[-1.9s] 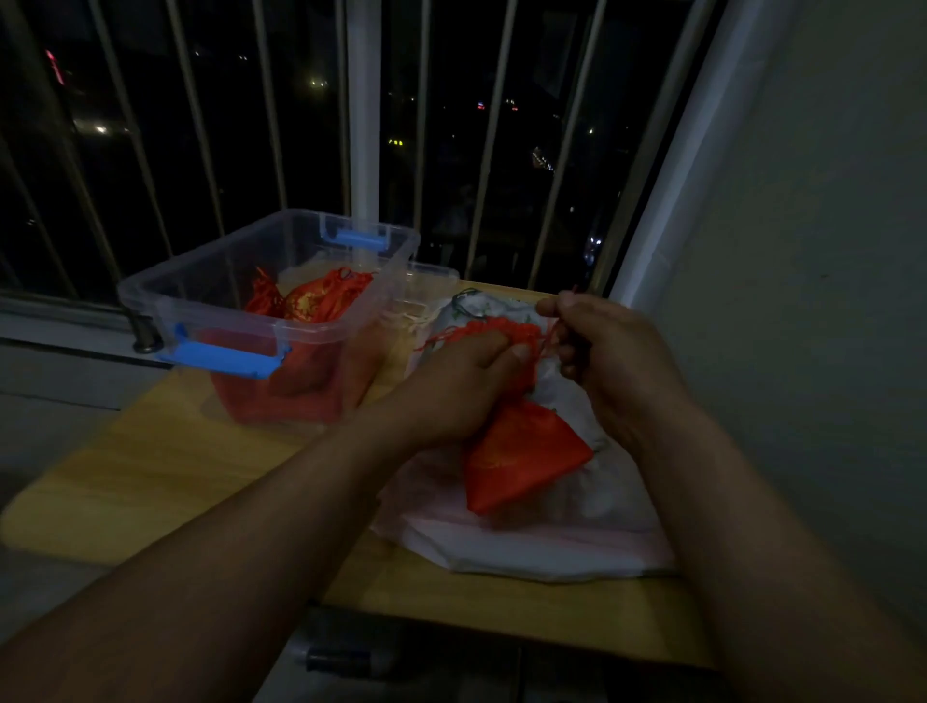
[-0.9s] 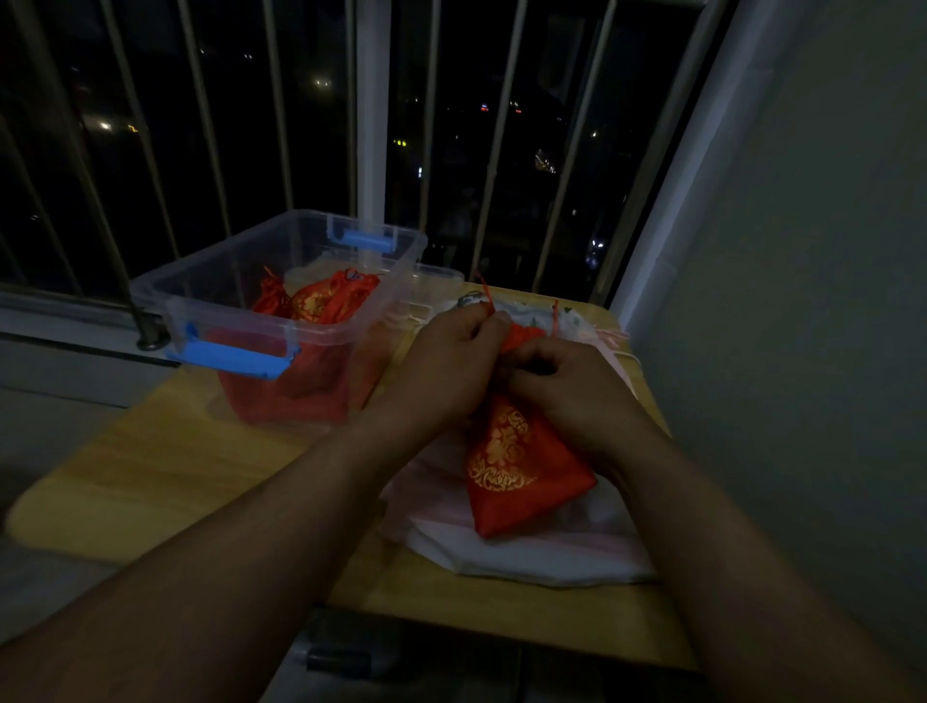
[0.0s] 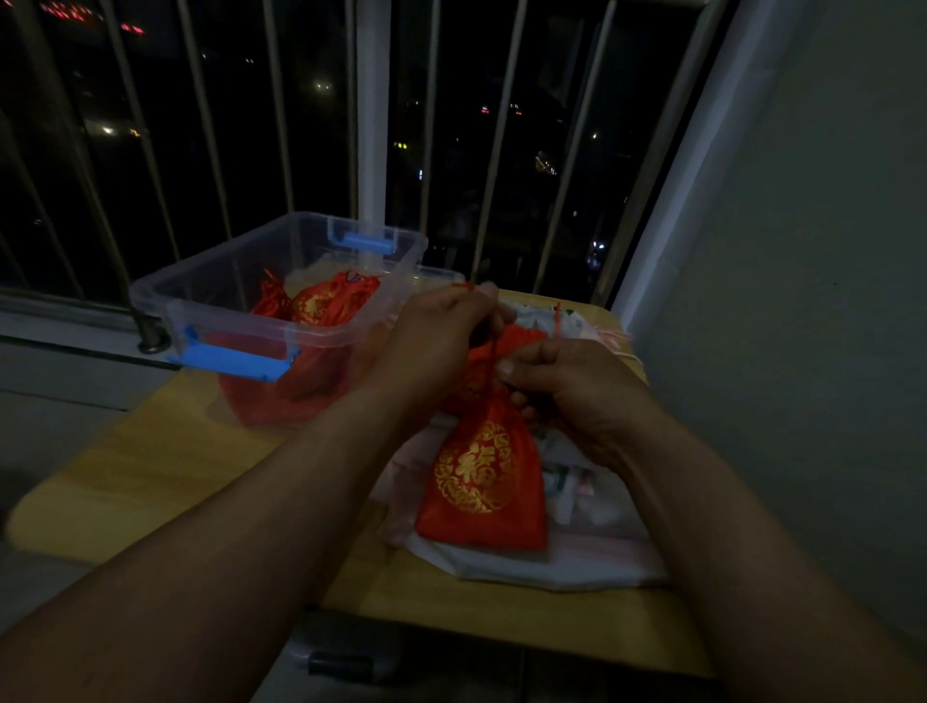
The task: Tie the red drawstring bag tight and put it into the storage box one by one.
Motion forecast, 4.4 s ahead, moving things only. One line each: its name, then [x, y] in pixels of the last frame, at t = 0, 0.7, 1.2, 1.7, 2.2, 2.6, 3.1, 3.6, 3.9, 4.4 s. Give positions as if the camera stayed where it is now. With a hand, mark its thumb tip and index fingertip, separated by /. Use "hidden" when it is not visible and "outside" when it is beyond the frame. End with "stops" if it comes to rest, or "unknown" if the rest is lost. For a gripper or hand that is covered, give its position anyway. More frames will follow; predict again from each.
red drawstring bag with gold emblem: [485, 467] [490, 463] [496, 457] [494, 461] [492, 461] [490, 460] [495, 468] [536, 448] [522, 449] [533, 422]
left hand: [486, 285]/[502, 332] [520, 356]/[517, 365] [498, 347]/[483, 384] [511, 358]/[498, 380] [519, 366]/[506, 375] [511, 370]/[499, 388] [512, 384]/[503, 389] [505, 380]/[503, 381] [510, 365]/[500, 379] [505, 358]/[491, 368]
right hand: [500, 372]/[496, 375] [522, 367]/[513, 371] [518, 370]/[515, 377] [517, 368]/[512, 376] [523, 367]/[520, 376] [520, 366]/[517, 374] [523, 373]/[517, 372] [509, 369]/[502, 370] [512, 359]/[503, 360] [537, 339]/[530, 349]

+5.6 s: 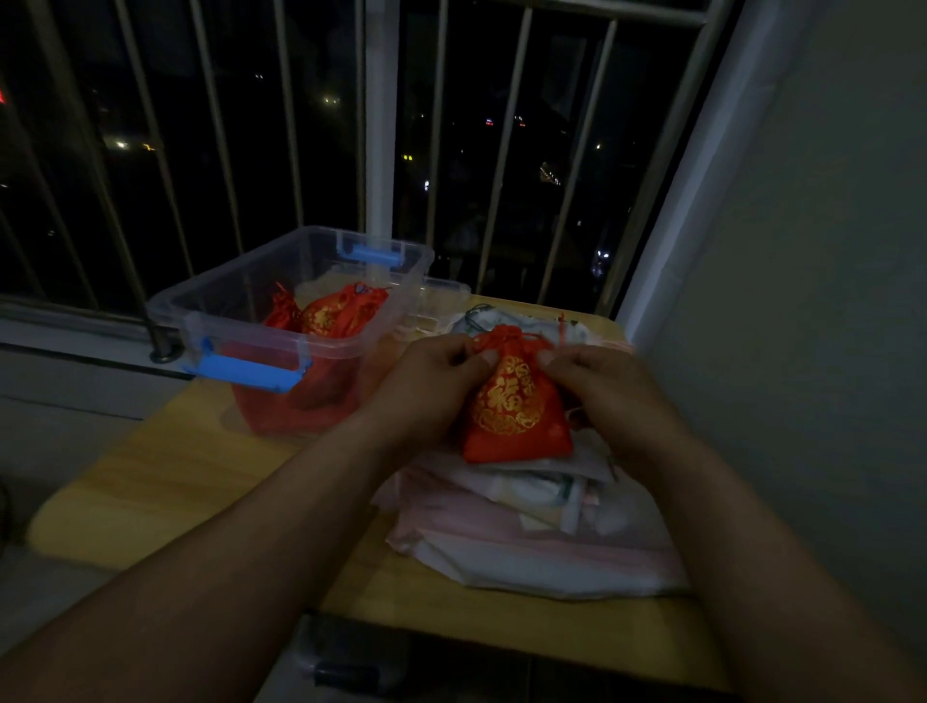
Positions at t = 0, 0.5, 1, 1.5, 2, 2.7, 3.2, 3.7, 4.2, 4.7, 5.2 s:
red drawstring bag with gold emblem: [513, 400] [480, 279] hidden hidden hidden hidden hidden hidden hidden hidden hidden
red drawstring bag with gold emblem: hidden [494, 385] [494, 385] [498, 383] [505, 384] [517, 374] [510, 425] [530, 424] [529, 414] [535, 413] [554, 414]
left hand: [495, 349]/[497, 371] [445, 348]/[462, 368] [452, 357]/[457, 367] [468, 386]/[451, 361] [487, 383]/[471, 354] [491, 318]/[490, 353] [482, 345]/[503, 353] [480, 352]/[490, 370] [443, 340]/[460, 353] [426, 334]/[444, 356] [416, 323]/[437, 348]
right hand: [541, 351]/[530, 366] [509, 252]/[498, 252] [420, 231]/[410, 256] [531, 377]/[536, 409] [513, 372]/[513, 375] [541, 368]/[522, 341] [531, 366]/[514, 361] [555, 345]/[539, 348] [593, 343]/[574, 348] [597, 348]/[587, 351] [624, 350]/[615, 353]

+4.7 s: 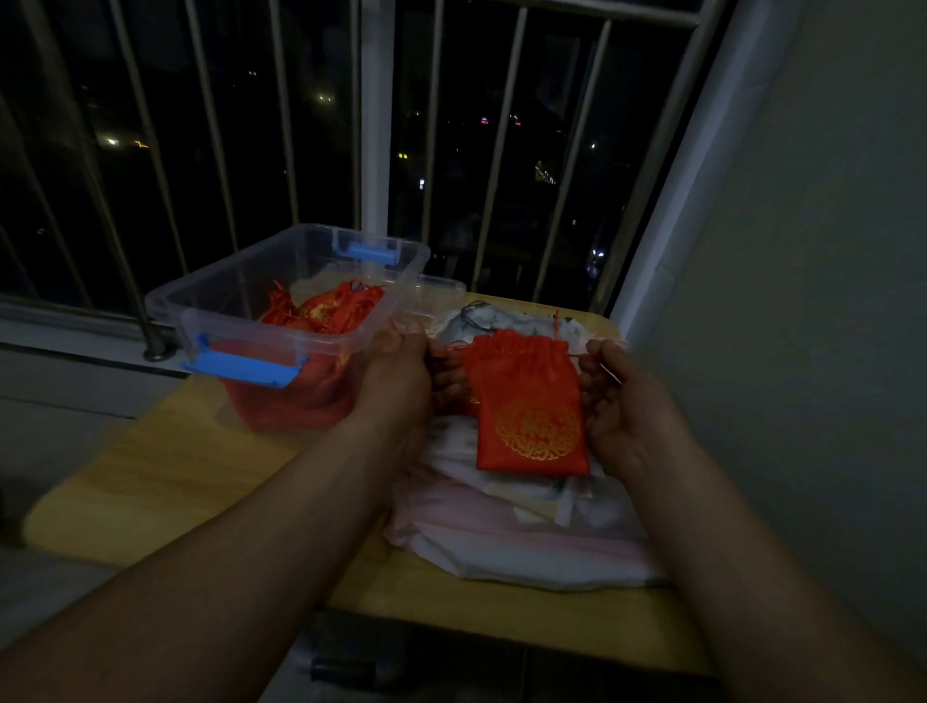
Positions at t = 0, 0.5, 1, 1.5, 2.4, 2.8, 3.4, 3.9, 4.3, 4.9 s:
red drawstring bag with gold emblem: [530, 409] [549, 410] [537, 418] [535, 422] [544, 438] [552, 437] [543, 440] [546, 414] [556, 415] [545, 409]
left hand: [422, 331]/[441, 352] [412, 321]/[433, 345] [489, 380]/[489, 347] [518, 378]/[526, 361] [508, 348]/[506, 376] [481, 320]/[491, 371] [518, 364]/[516, 387] [495, 357]/[496, 376] [489, 371]/[484, 392] [485, 364]/[486, 380]
right hand: [592, 345]/[581, 347] [617, 347]/[608, 349] [608, 337]/[593, 343] [604, 324]/[594, 329] [579, 318]/[563, 338] [593, 314]/[578, 336] [575, 314]/[563, 335] [624, 325]/[602, 337] [645, 338]/[631, 342] [631, 340]/[618, 345]

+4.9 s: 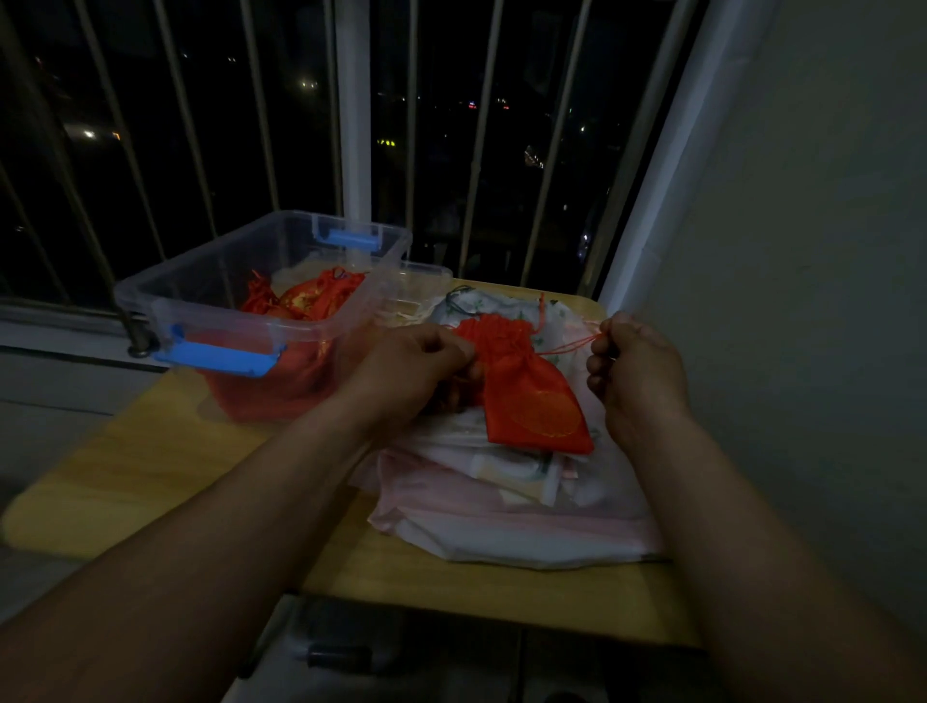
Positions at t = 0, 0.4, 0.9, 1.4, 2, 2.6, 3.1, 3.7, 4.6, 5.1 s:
red drawstring bag with gold emblem: [529, 391] [515, 388] [512, 389] [525, 407] [536, 405] [508, 393] [492, 404] [489, 398] [498, 408] [506, 395]
left hand: [468, 348]/[469, 364] [454, 355]/[454, 366] [455, 344]/[458, 369] [506, 345]/[503, 359] [495, 337]/[497, 338] [477, 321]/[492, 325] [465, 334]/[468, 355] [483, 322]/[474, 349] [500, 345]/[513, 335] [492, 346]/[486, 357]
right hand: [615, 320]/[602, 325] [609, 322]/[595, 325] [610, 317]/[599, 324] [513, 293]/[499, 305] [520, 338]/[508, 344] [497, 345]/[487, 345] [523, 326]/[514, 332] [507, 349]/[500, 357] stops

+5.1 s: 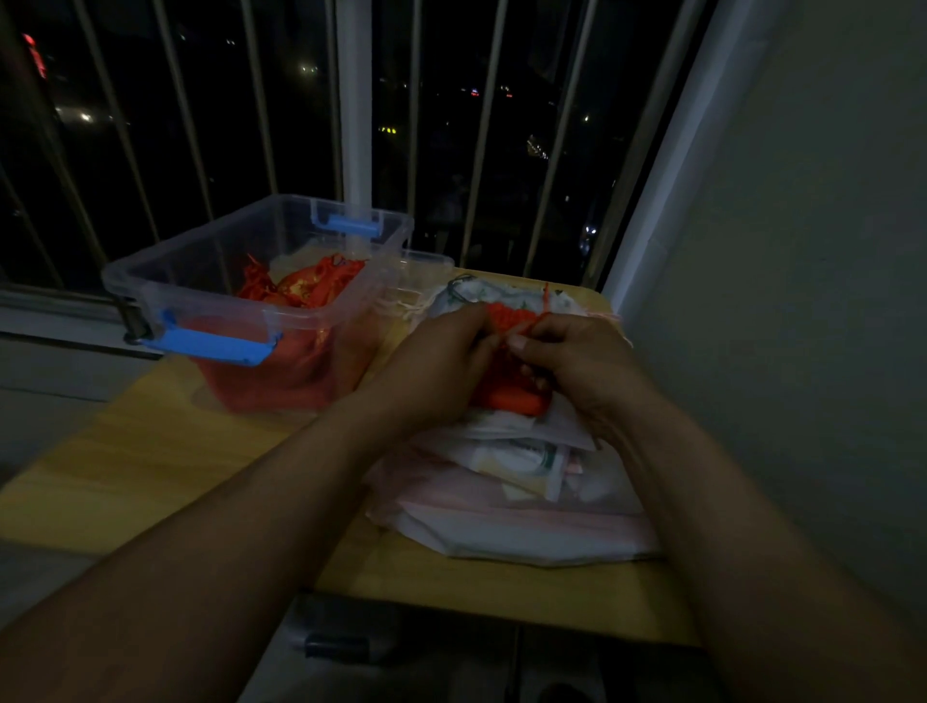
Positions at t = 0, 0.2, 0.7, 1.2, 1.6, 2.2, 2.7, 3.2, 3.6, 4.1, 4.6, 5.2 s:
red drawstring bag with gold emblem: [510, 387] [508, 382] [505, 394] [493, 390] [485, 390] [494, 400] [501, 401] [503, 409] [516, 412] [528, 409] [530, 384] [500, 369]
left hand: [496, 336]/[489, 348] [493, 335]/[485, 348] [499, 330]/[494, 343] [496, 322]/[495, 346] [498, 344]/[499, 352] [501, 352]/[495, 352] [500, 340]/[489, 351] [495, 336]/[490, 350] [508, 350]/[495, 355] [495, 342]/[490, 352] [486, 340]/[485, 351] [491, 324]/[500, 343]
right hand: [510, 341]/[511, 348] [508, 336]/[506, 344] [512, 338]/[512, 348] [512, 339]/[510, 343] [514, 342]/[511, 346] [512, 341]/[506, 338] [506, 329]/[502, 335] [502, 327]/[493, 330] [510, 324]/[500, 326] [509, 322]/[500, 321] [534, 310]/[523, 315] [530, 291]/[519, 306]

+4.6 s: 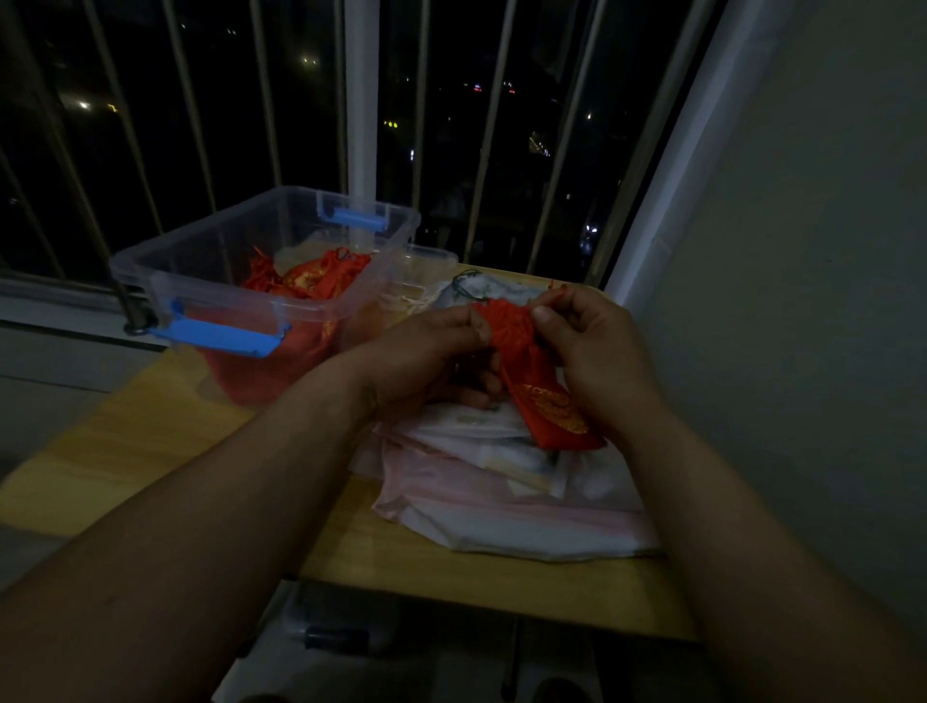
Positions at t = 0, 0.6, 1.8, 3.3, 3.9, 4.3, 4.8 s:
red drawstring bag with gold emblem: [536, 381] [506, 366] [286, 281] stops
red drawstring bag with gold emblem: hidden hidden [488, 342] [505, 377] [492, 372] [496, 368] [495, 412]
left hand: [493, 336]/[492, 347] [498, 320]/[507, 339] [467, 357]/[461, 329] [480, 309]/[498, 312] [454, 286]/[475, 290] [430, 293]/[447, 291] [493, 288]/[518, 310]
right hand: [541, 307]/[530, 312] [538, 288]/[527, 302] [537, 266]/[521, 278] [515, 322]/[495, 324] [591, 300]/[557, 304] [613, 315]/[603, 324] [584, 260]/[552, 294]

